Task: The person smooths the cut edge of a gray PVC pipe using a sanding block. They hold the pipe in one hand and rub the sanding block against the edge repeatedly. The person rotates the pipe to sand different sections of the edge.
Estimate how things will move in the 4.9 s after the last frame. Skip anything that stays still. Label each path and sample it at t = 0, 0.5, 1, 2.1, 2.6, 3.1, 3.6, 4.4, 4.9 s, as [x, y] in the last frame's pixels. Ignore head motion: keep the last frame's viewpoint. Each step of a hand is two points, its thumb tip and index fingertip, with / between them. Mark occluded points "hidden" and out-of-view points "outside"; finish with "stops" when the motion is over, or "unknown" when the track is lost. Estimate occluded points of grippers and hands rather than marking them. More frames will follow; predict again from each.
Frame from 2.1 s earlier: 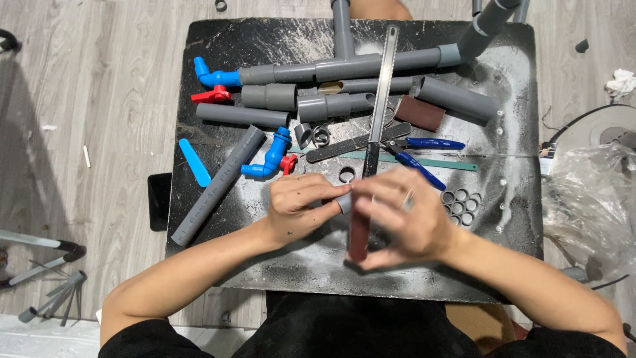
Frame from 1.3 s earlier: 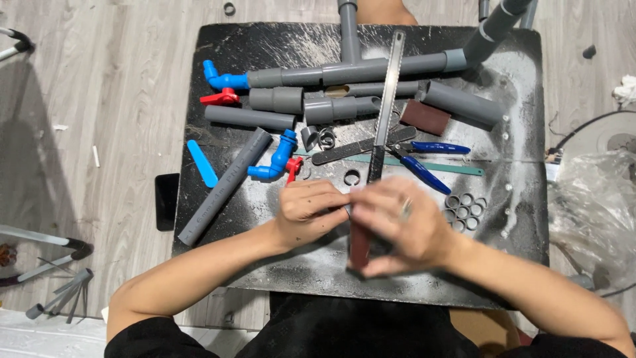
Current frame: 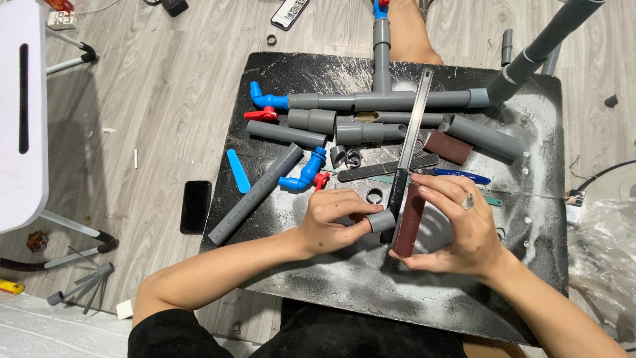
long reddish-brown sanding block: [409, 219] [408, 214] [405, 213] [402, 216] [402, 218] [401, 221] [402, 222] [406, 219] [389, 238]
right hand: [388, 253]/[418, 190] [388, 246]/[416, 182] [385, 247]/[409, 182] [382, 251]/[403, 186] [384, 253]/[403, 189] [384, 255]/[399, 193] [385, 253]/[396, 193] [391, 253]/[407, 192] [377, 273]/[380, 219]

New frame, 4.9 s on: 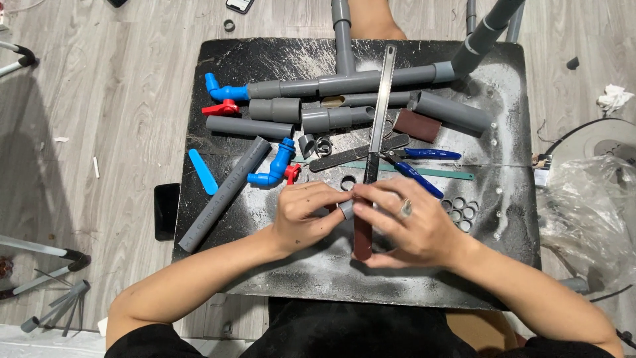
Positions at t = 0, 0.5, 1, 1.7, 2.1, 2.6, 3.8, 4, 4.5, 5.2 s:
long reddish-brown sanding block: [362, 226] [359, 231] [356, 230] [354, 235] [370, 197] [387, 185] [367, 209] [355, 225] [365, 206] [362, 210]
left hand: [354, 202]/[355, 197] [351, 204]/[352, 201] [350, 202]/[350, 202] [351, 205]/[347, 205] [350, 202]/[348, 197] [349, 190]/[352, 185] [345, 194]/[352, 189] stops
right hand: [353, 262]/[350, 208] [357, 275]/[345, 217] [355, 264]/[343, 206] [346, 275]/[342, 199] [361, 231]/[372, 157] [367, 220]/[394, 151] [361, 255]/[362, 188] [352, 267]/[343, 209] [357, 245]/[361, 179] [353, 251]/[353, 183]

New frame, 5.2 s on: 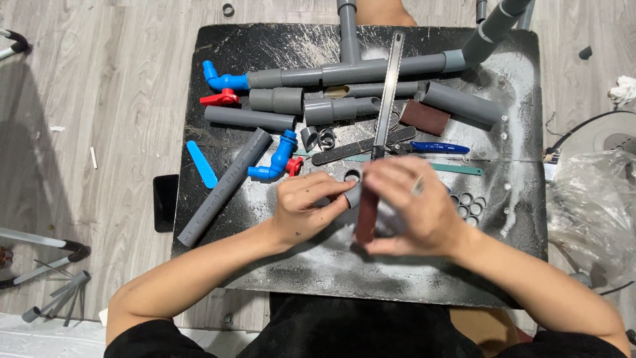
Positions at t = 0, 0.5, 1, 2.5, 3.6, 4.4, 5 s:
long reddish-brown sanding block: [368, 206] [372, 200] [357, 221] [359, 224] [377, 192] [369, 196] [371, 193]
left hand: [349, 192]/[352, 187] [348, 189]/[354, 186] [347, 191]/[355, 190] [348, 196]/[351, 196] [343, 181]/[352, 171] [352, 187]/[348, 189] [352, 186]/[351, 190]
right hand: [357, 248]/[359, 178] [360, 242]/[368, 174] [346, 256]/[346, 201] [354, 262]/[347, 203] [357, 232]/[379, 166] [350, 233]/[364, 163] [357, 235]/[365, 162]

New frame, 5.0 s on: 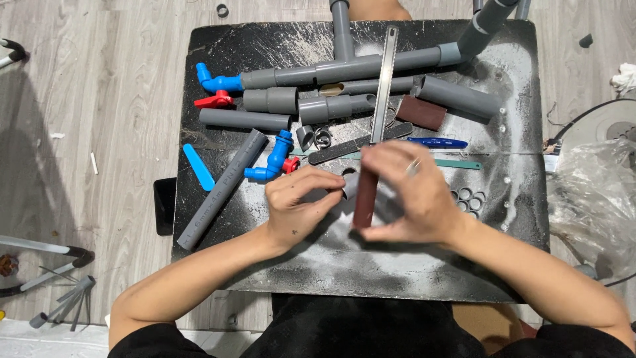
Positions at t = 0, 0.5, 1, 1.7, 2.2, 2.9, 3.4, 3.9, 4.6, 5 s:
short gray PVC pipe: [349, 189] [318, 194] [341, 187] [349, 191] [354, 192] [331, 192] [333, 188] [339, 179] [333, 189] [335, 192]
long reddish-brown sanding block: [366, 191] [349, 218] [358, 203] [366, 198] [389, 168] [403, 177] [392, 180] [387, 179] [384, 183] [383, 184]
left hand: [347, 185]/[345, 189] [339, 183]/[311, 200] [340, 182]/[308, 195] [347, 186]/[317, 204] [342, 190]/[325, 206] [336, 188]/[367, 181] [343, 189]/[361, 166] [341, 182]/[353, 158] [354, 191]/[354, 168] [353, 191]/[359, 174]
right hand: [354, 234]/[360, 160] [343, 262]/[335, 197] [352, 241]/[349, 176] [357, 241]/[359, 169] [370, 204]/[389, 130] [381, 210]/[397, 153] [375, 214]/[381, 158] [377, 212]/[377, 158] [377, 217]/[374, 163] [375, 220]/[370, 164]

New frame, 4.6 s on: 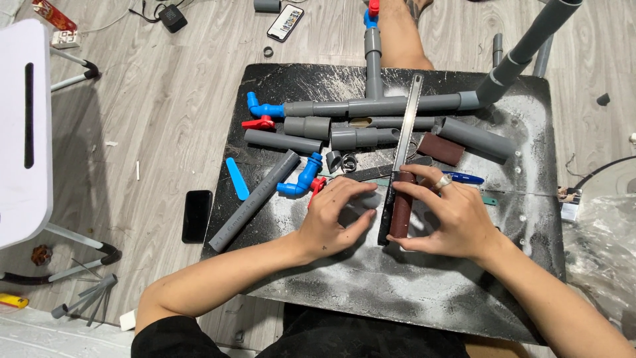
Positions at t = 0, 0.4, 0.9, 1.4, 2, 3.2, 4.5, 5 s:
short gray PVC pipe: [356, 206] [358, 208] [356, 211] [366, 207] [375, 218] [366, 216] [361, 207] [364, 199]
long reddish-brown sanding block: [401, 205] [400, 206] [397, 206] [399, 203] [399, 211] [389, 231] [383, 235] [419, 200]
left hand: [374, 210]/[377, 188] [373, 209]/[380, 194] [379, 218]/[378, 189] [377, 216]/[369, 186] [383, 223]/[385, 210] [377, 220]/[377, 209] [371, 214]/[373, 201] [377, 206]/[375, 188]
right hand: [393, 236]/[394, 186] [391, 239]/[390, 187] [391, 239]/[388, 187] [391, 235]/[402, 167] [387, 249]/[395, 185] [378, 267]/[386, 204] [364, 270]/[370, 207] [399, 233]/[428, 167]

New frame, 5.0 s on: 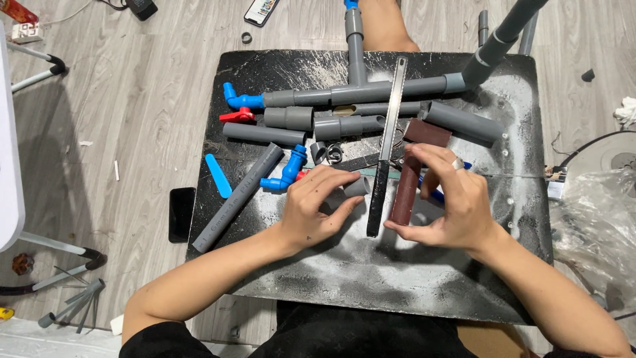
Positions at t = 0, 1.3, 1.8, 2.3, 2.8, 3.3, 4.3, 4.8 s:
short gray PVC pipe: [350, 189] [352, 191] [357, 197] [354, 202] [353, 207] [345, 205] [357, 205] [355, 205]
long reddish-brown sanding block: [406, 187] [388, 198] [381, 205] [374, 211] [375, 209] [366, 227] [380, 202] [376, 211]
left hand: [363, 196]/[360, 177] [356, 199]/[360, 179] [358, 201]/[361, 186] [360, 205]/[361, 195] [362, 212]/[361, 199] [358, 210]/[357, 195] [363, 210]/[363, 198] [362, 212]/[360, 200]
right hand: [387, 222]/[414, 152] [374, 238]/[387, 164] [368, 245]/[373, 174] [362, 249]/[366, 183] [365, 246]/[371, 182] [355, 271]/[354, 197] [366, 238]/[381, 166] [363, 248]/[375, 181]

